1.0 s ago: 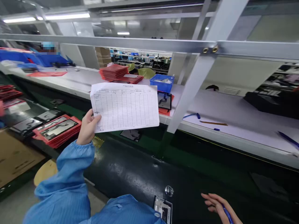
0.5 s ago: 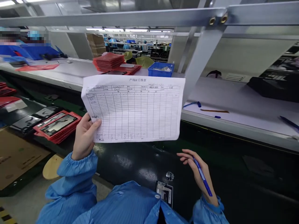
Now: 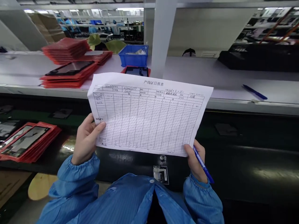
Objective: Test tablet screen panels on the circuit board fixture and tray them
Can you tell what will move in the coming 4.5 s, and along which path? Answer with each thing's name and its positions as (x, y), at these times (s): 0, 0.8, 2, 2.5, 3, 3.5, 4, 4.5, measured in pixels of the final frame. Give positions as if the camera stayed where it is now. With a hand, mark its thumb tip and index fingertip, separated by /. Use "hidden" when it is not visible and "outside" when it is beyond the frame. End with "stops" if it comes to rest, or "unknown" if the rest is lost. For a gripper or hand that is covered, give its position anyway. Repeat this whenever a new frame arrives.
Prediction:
printed paper report form: (149, 115) (165, 122) (147, 120) (148, 123) (149, 123) (143, 121) (125, 118) (127, 118)
blue marker pen: (203, 164) (211, 174) (166, 162) (173, 164) (183, 166) (203, 171) (212, 179) (211, 181)
chrome tally counter: (163, 159) (163, 159) (162, 160) (169, 159) (178, 156) (196, 151) (197, 158) (195, 159)
left hand: (107, 121)/(106, 113) (129, 120)/(127, 113) (118, 124)/(115, 117) (117, 126)/(115, 120) (116, 128)/(115, 120) (113, 128)/(110, 119) (111, 135)/(108, 123) (110, 138)/(107, 120)
right hand: (183, 142)/(178, 137) (190, 148)/(190, 142) (160, 158)/(161, 155) (162, 156)/(164, 153) unknown

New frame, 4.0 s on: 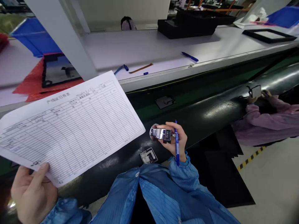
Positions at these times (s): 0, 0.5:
left hand: (59, 159)/(44, 148) (61, 162)/(35, 145)
right hand: (157, 140)/(165, 124) (157, 142)/(163, 131)

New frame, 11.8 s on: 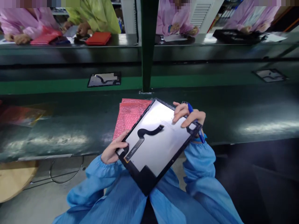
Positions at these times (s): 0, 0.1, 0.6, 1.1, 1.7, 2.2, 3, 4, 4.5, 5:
blue marker pen: (196, 123) (193, 117) (182, 109) (177, 140) (163, 138) (159, 138) (164, 135) (175, 138) stops
tablet screen panel with flex cable: (156, 142) (162, 140) (149, 134) (135, 126) (136, 125) stops
left hand: (128, 140)/(134, 132) (136, 143)/(137, 132) (130, 133)/(132, 125) (127, 131)/(123, 121) (134, 119)/(130, 110) (140, 128)/(140, 124) (144, 137)/(146, 132) (156, 133)/(156, 132) stops
right hand: (195, 128)/(184, 127) (193, 123)/(182, 120) (172, 105)/(168, 103) (167, 133)/(164, 133) (153, 127)/(149, 126) (150, 129)/(149, 123) (154, 127)/(155, 125) (168, 127)/(167, 126) stops

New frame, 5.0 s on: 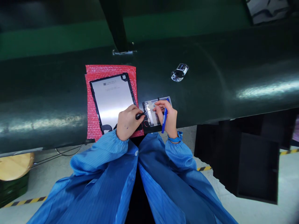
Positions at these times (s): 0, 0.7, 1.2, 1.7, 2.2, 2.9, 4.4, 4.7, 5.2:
blue marker pen: (164, 119) (165, 112) (140, 122) (157, 115) (186, 109) (172, 112) (167, 118) (147, 120) (144, 123)
tablet screen panel with flex cable: (114, 103) (114, 103) (116, 108) (119, 102) (139, 96) (115, 103) hidden (126, 110) (124, 109)
left hand: (142, 115)/(142, 114) (136, 116)/(133, 106) (102, 122)/(99, 112) (88, 104)/(106, 100) (96, 97)/(115, 93) (88, 100)/(96, 92) unknown
right hand: (157, 106)/(155, 105) (149, 106)/(153, 99) (130, 127)/(129, 99) (140, 120)/(138, 86) (162, 96)/(165, 76) (164, 103)/(161, 106) (155, 104)/(159, 92) (136, 113)/(150, 86) (136, 120)/(147, 85)

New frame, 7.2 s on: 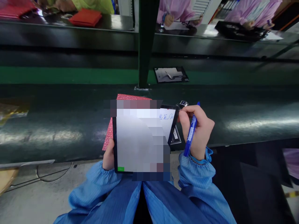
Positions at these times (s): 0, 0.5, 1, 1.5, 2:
blue marker pen: (192, 131) (189, 171) (190, 175) (172, 145) (165, 143)
right hand: (181, 111)/(179, 115) (168, 161)/(169, 163) (170, 166)/(170, 167) (161, 135)/(161, 139) (157, 134)/(156, 138)

